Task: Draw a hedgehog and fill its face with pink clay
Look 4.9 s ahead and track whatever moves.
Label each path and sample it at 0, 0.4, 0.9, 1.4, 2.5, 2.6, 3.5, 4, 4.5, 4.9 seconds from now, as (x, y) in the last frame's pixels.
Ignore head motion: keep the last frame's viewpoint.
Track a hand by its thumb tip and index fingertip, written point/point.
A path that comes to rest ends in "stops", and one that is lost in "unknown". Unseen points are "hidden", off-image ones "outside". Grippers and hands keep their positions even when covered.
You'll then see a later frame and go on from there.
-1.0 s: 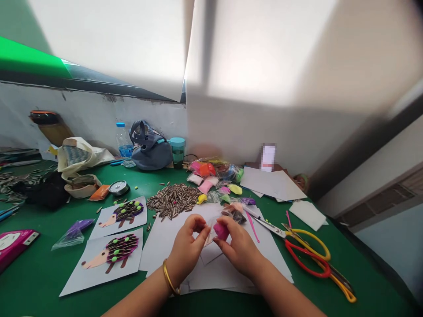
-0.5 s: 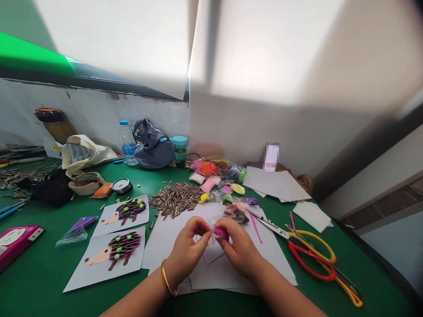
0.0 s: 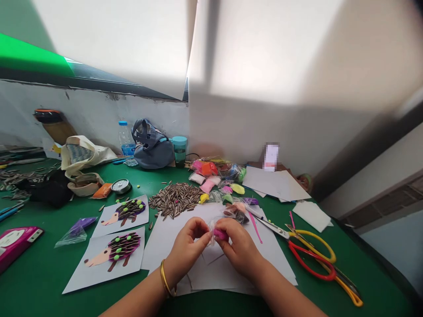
bag of magenta clay: (219, 234) (219, 234) (220, 236) (223, 235) (247, 218) (251, 221) (257, 222) stops
left hand: (211, 233)/(208, 232) (211, 234)/(215, 232) (210, 233)/(212, 236) (205, 228)/(206, 238) (221, 257)/(220, 257) (218, 254)/(219, 253) (203, 260)/(207, 225) stops
right hand: (219, 237)/(216, 232) (218, 237)/(215, 234) (215, 239)/(214, 239) (218, 236)/(221, 241) (256, 224)/(248, 217) (259, 226)/(249, 216) (233, 261)/(212, 251) (227, 263)/(210, 254) (232, 258)/(214, 252) (230, 260)/(211, 246)

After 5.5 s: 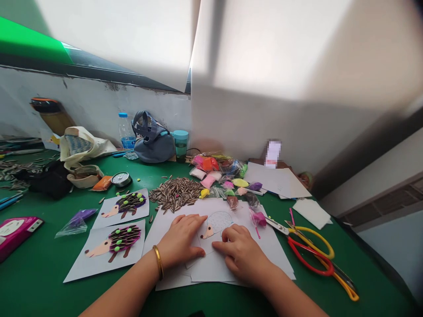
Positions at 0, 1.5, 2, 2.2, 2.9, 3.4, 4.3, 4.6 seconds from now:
right hand: (229, 254)/(212, 246) (221, 252)/(209, 246) (222, 254)/(211, 251) (222, 253)/(210, 248) (228, 255)/(211, 249) stops

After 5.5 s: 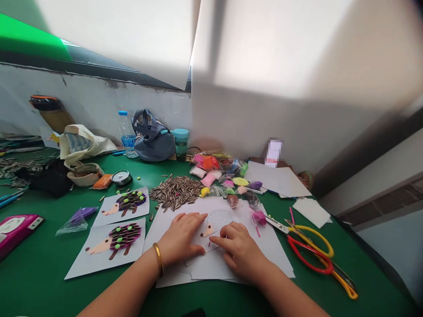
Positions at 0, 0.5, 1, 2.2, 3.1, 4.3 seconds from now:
right hand: (229, 251)/(209, 241) (228, 249)/(212, 246) (216, 244)/(210, 242) (217, 258)/(211, 251) (226, 249)/(213, 242) (218, 259)/(204, 248)

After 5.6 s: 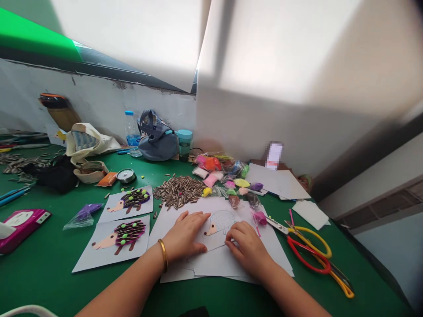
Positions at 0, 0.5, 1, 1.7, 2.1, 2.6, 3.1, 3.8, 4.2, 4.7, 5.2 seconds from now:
left hand: (205, 249)/(212, 216) (208, 250)/(214, 219) (207, 249)/(214, 218) (216, 238)/(216, 237) (217, 232)/(216, 237) (216, 235)/(216, 231) (211, 243)/(214, 225) (213, 250)/(215, 219) (212, 251)/(215, 219) (212, 248)/(212, 222) (208, 252)/(213, 238)
right hand: (229, 240)/(228, 242) (216, 238)/(213, 239) (215, 240)/(214, 241) (219, 237)/(220, 241) (222, 230)/(217, 237) (221, 232)/(221, 236) (224, 232)/(224, 235) (214, 235)/(211, 235) stops

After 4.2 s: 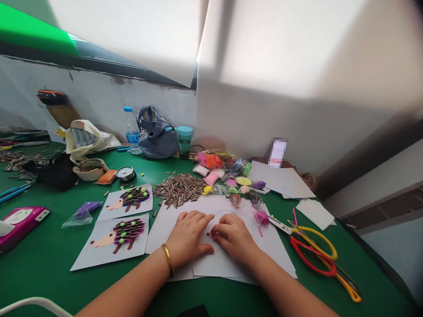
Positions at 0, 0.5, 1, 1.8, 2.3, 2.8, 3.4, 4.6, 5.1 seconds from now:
pink plastic sculpting knife: (259, 226) (259, 226) (259, 226) (259, 226) (259, 226) (259, 226) (259, 226) (258, 218) (229, 232)
left hand: (213, 250)/(215, 218) (212, 248)/(213, 221) (208, 252)/(214, 238) (208, 251)/(215, 239) (210, 251)/(215, 239) (208, 252)/(211, 237) (208, 252)/(211, 237) (208, 251)/(212, 236) (207, 250)/(210, 246)
right hand: (215, 235)/(211, 235) (215, 237)/(210, 234) (216, 236)/(211, 233) (225, 237)/(215, 234) (223, 238)/(214, 233) (222, 240)/(212, 234) (222, 242)/(212, 236) (266, 227)/(260, 224) (237, 233)/(231, 234)

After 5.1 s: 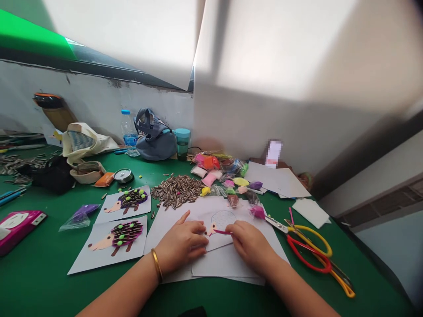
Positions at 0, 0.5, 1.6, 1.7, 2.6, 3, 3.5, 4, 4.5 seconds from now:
pink plastic sculpting knife: (227, 232) (222, 235) (221, 235) (221, 235) (227, 230) (233, 222) (232, 226) (227, 256) (227, 256)
left hand: (205, 250)/(208, 247) (205, 251)/(208, 247) (204, 251)/(208, 247) (204, 251)/(208, 247) (203, 247)/(206, 246) (202, 230)/(208, 229) (200, 221)/(203, 225) (195, 218)/(197, 219) (204, 218)/(207, 207)
right hand: (234, 233)/(228, 234) (225, 233)/(223, 237) (223, 232)/(222, 235) (222, 232)/(222, 235) (230, 229)/(228, 233) (234, 222)/(232, 224) (234, 226)/(230, 228) (241, 222)/(239, 220) (256, 209)/(252, 204)

